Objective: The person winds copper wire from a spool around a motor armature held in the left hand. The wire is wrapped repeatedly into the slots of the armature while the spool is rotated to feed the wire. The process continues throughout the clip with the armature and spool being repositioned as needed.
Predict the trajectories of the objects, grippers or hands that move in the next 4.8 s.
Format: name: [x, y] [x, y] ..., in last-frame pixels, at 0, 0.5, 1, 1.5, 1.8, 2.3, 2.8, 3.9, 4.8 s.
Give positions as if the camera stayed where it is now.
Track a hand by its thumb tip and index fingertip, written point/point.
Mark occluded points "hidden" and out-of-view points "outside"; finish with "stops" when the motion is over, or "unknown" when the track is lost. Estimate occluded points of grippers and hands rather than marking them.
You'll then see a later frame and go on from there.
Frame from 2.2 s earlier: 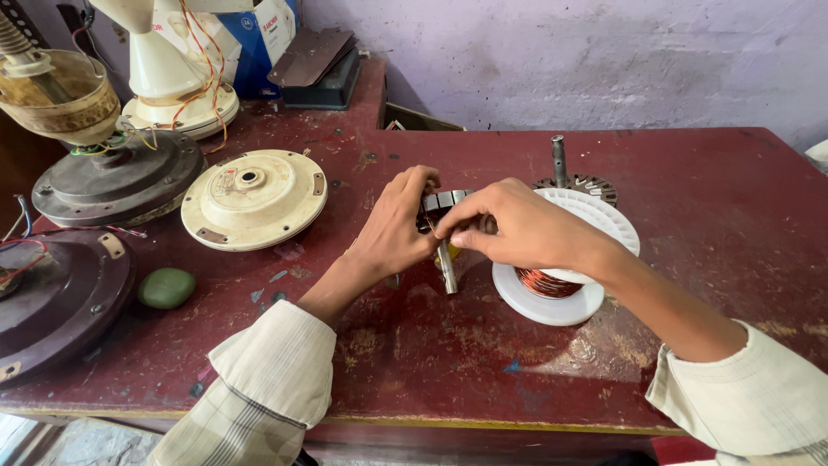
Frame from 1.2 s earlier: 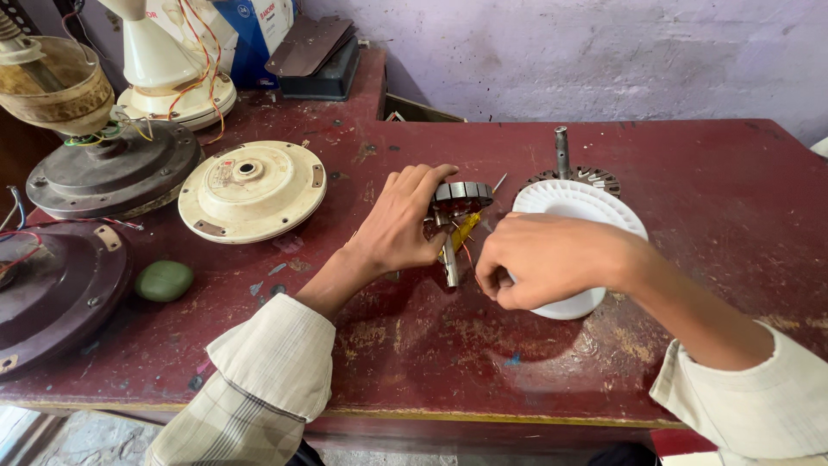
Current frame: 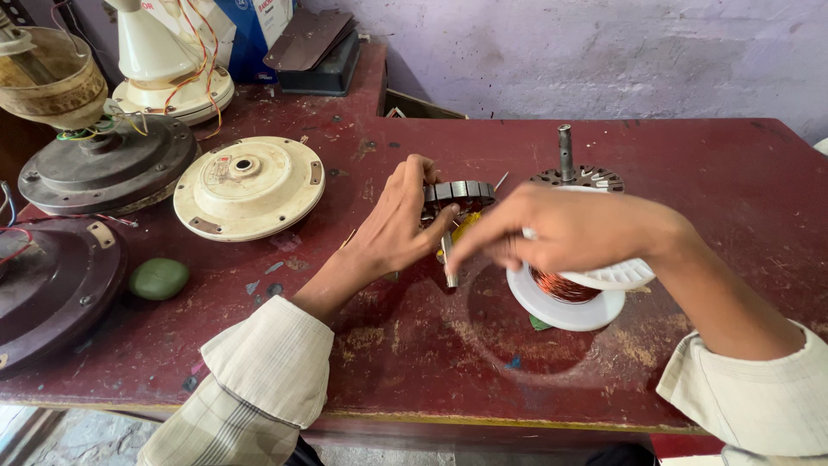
white spool of copper wire: [578, 264] [578, 264] [578, 264] [578, 264] [578, 264] [578, 264] [578, 264] [578, 264] [584, 231]
left hand: [455, 207]/[431, 176] [456, 218]/[451, 179] [457, 205]/[428, 194] [458, 201]/[454, 180] [459, 202]/[426, 185] [457, 200]/[416, 198] [444, 215]/[433, 178] [433, 221]/[435, 183] [435, 227]/[440, 175]
right hand: [499, 258]/[453, 270] [599, 250]/[583, 266] [589, 125]/[555, 135] [532, 225]/[473, 122] [536, 199]/[491, 136] [547, 225]/[521, 218] [615, 309]/[587, 317] [571, 175]/[559, 67] [668, 171]/[637, 210]

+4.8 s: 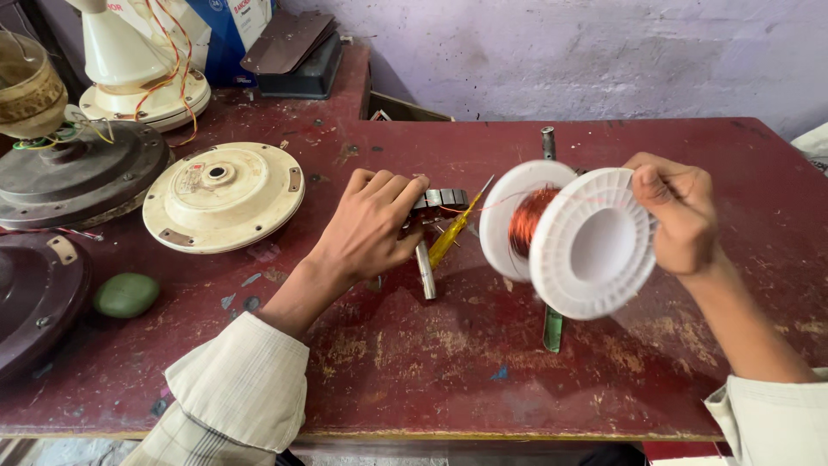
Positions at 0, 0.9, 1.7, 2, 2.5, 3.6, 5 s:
white spool of copper wire: [564, 236] [561, 217] [496, 131] [506, 137] [551, 227] [511, 82] [484, 81]
left hand: [417, 231]/[421, 179] [552, 97]/[531, 100] [498, 32]/[449, 78] [564, 78]/[495, 77] [601, 158]/[568, 191] [358, 33]/[388, 54] [349, 8]/[371, 1]
right hand: [647, 173]/[618, 211] [584, 284]/[596, 260] [674, 174]/[696, 142] [637, 187]/[621, 150] [641, 165]/[588, 178] [546, 251]/[557, 280] [508, 263]/[511, 252]

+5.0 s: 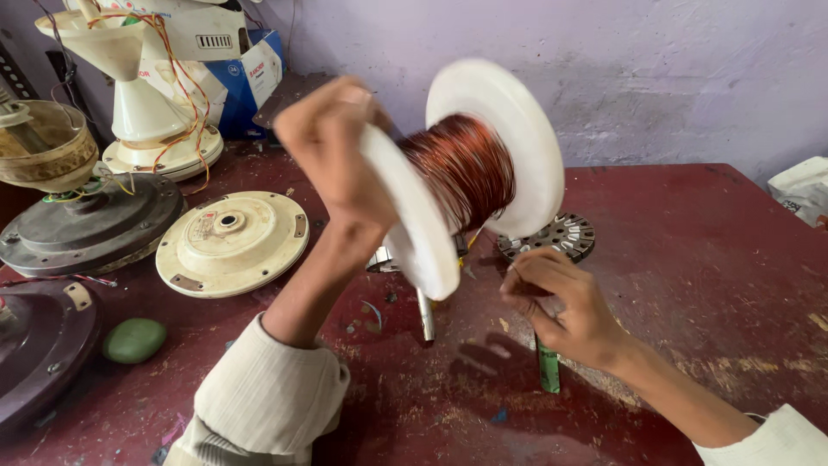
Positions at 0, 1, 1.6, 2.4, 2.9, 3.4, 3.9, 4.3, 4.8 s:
white spool of copper wire: [457, 176] [474, 354] [512, 323] [582, 314] [503, 324] stops
left hand: [352, 96]/[371, 87] [502, 253]/[485, 291] [481, 272]/[490, 274] [423, 268]/[428, 225] [437, 260]/[419, 230] [437, 264]/[428, 230] [447, 264]/[436, 224] [439, 262]/[417, 225] [436, 268]/[433, 232]
right hand: [503, 305]/[505, 294] [519, 286]/[516, 274] [568, 227]/[548, 243] [591, 249]/[572, 229] [453, 284]/[429, 185] [473, 261]/[484, 262] [461, 228]/[459, 233] [451, 269]/[434, 255] [446, 273]/[436, 267]

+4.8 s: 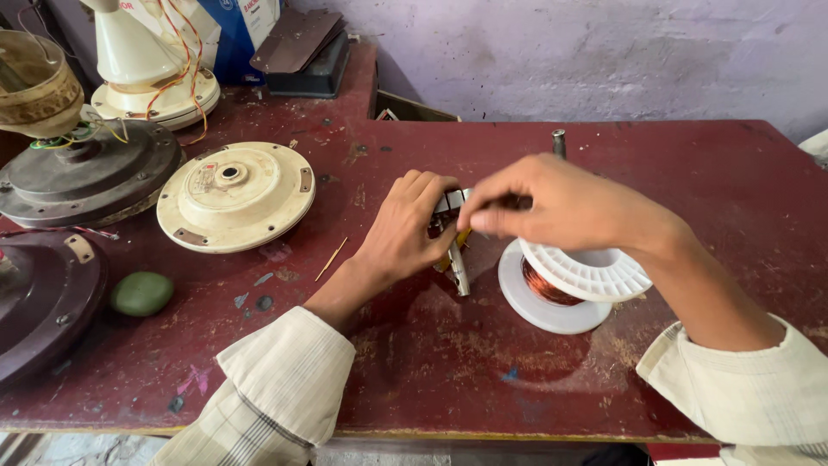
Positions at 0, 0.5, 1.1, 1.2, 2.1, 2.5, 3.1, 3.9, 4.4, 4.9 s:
left hand: [457, 227]/[456, 188] [460, 229]/[451, 189] [466, 231]/[450, 185] [465, 233]/[454, 176] [464, 216]/[448, 181] [461, 216]/[436, 188] [466, 224]/[450, 181] [465, 224]/[449, 181] [458, 219]/[453, 184] [468, 226]/[461, 185]
right hand: [474, 231]/[460, 225] [474, 251]/[458, 242] [509, 293]/[492, 298] [520, 292]/[513, 295] [522, 159]/[486, 114] [503, 198]/[487, 198] [587, 305]/[577, 313] [609, 99]/[590, 73] [605, 97]/[588, 90] [518, 222]/[533, 212]

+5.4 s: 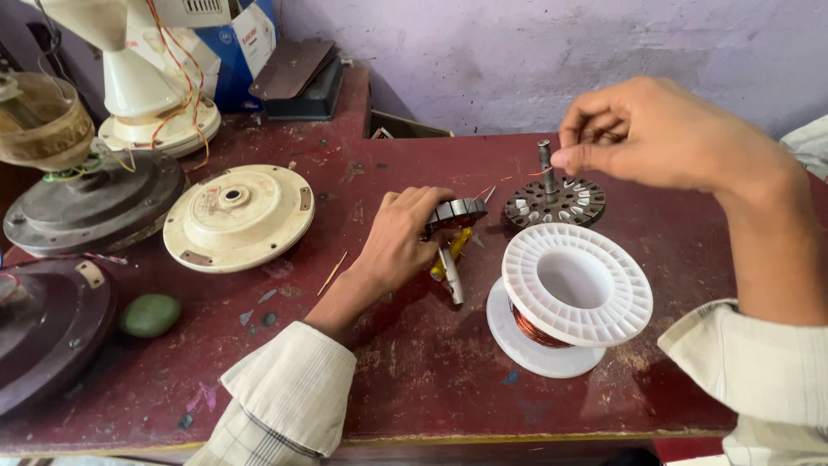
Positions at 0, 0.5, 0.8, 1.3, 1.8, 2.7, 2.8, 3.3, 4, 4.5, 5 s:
slotted metal motor armature with shaft: [446, 220] [442, 224] [444, 219] [440, 221] [435, 225] [414, 232] stops
white spool of copper wire: [565, 300] [565, 300] [567, 301] [739, 209] [756, 123] [558, 335] [531, 328] [490, 313] [328, 193] [470, 331] [471, 282]
left hand: [446, 234]/[447, 199] [458, 236]/[432, 208] [458, 219]/[438, 201] [424, 239]/[436, 203] [435, 248]/[434, 212] [459, 215]/[504, 219] [474, 222]/[502, 262] [439, 228]/[450, 242] [271, 187]/[312, 164] [491, 295]/[460, 296] [392, 317]/[381, 285]
right hand: [565, 162]/[565, 154] [599, 203]/[575, 100] [587, 292]/[566, 231] [749, 194]/[749, 155] [752, 131]/[760, 120] [600, 274]/[591, 275] [574, 273]/[566, 278] [515, 254]/[521, 224] [536, 225]/[514, 219] [621, 155]/[607, 166] [519, 313]/[509, 312]

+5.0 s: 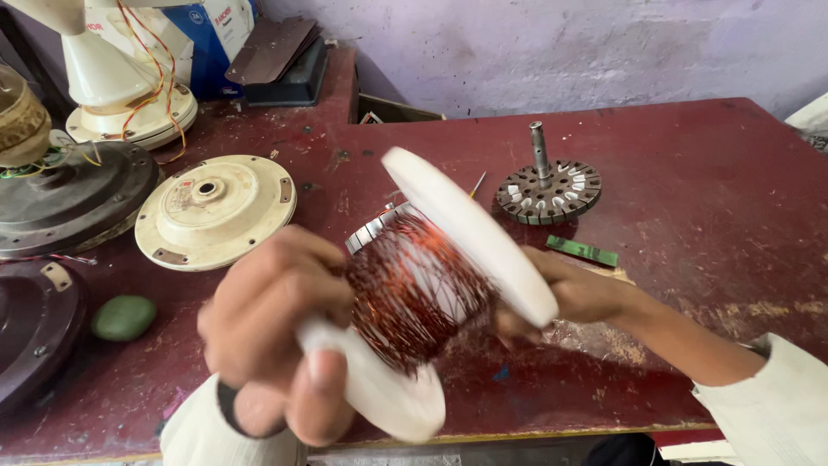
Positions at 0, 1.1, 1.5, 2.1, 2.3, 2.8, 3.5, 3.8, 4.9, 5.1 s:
slotted metal motor armature with shaft: [382, 228] [382, 228] [382, 228] [382, 228] [382, 228] [400, 223] [404, 228] [405, 231] [404, 223] [412, 224]
white spool of copper wire: [424, 293] [439, 344] [447, 333] [528, 324] [531, 320] [615, 284] [669, 280] [692, 277] [686, 268] [686, 268]
left hand: [341, 335]/[336, 296] [488, 274]/[469, 240] [464, 250]/[452, 244] [475, 262]/[469, 245] [485, 274]/[477, 249] [421, 239]/[409, 214] [430, 229]/[410, 210] [433, 225]/[410, 207] [412, 231]/[394, 202] [416, 232]/[400, 199]
right hand: [497, 310]/[488, 308] [512, 243]/[515, 233] [526, 209]/[524, 205] [541, 190]/[521, 188] [557, 247]/[521, 229] [614, 223]/[575, 212] [646, 207]/[614, 209] [655, 216]/[628, 215] [458, 202]/[452, 213] [452, 176]/[444, 194]

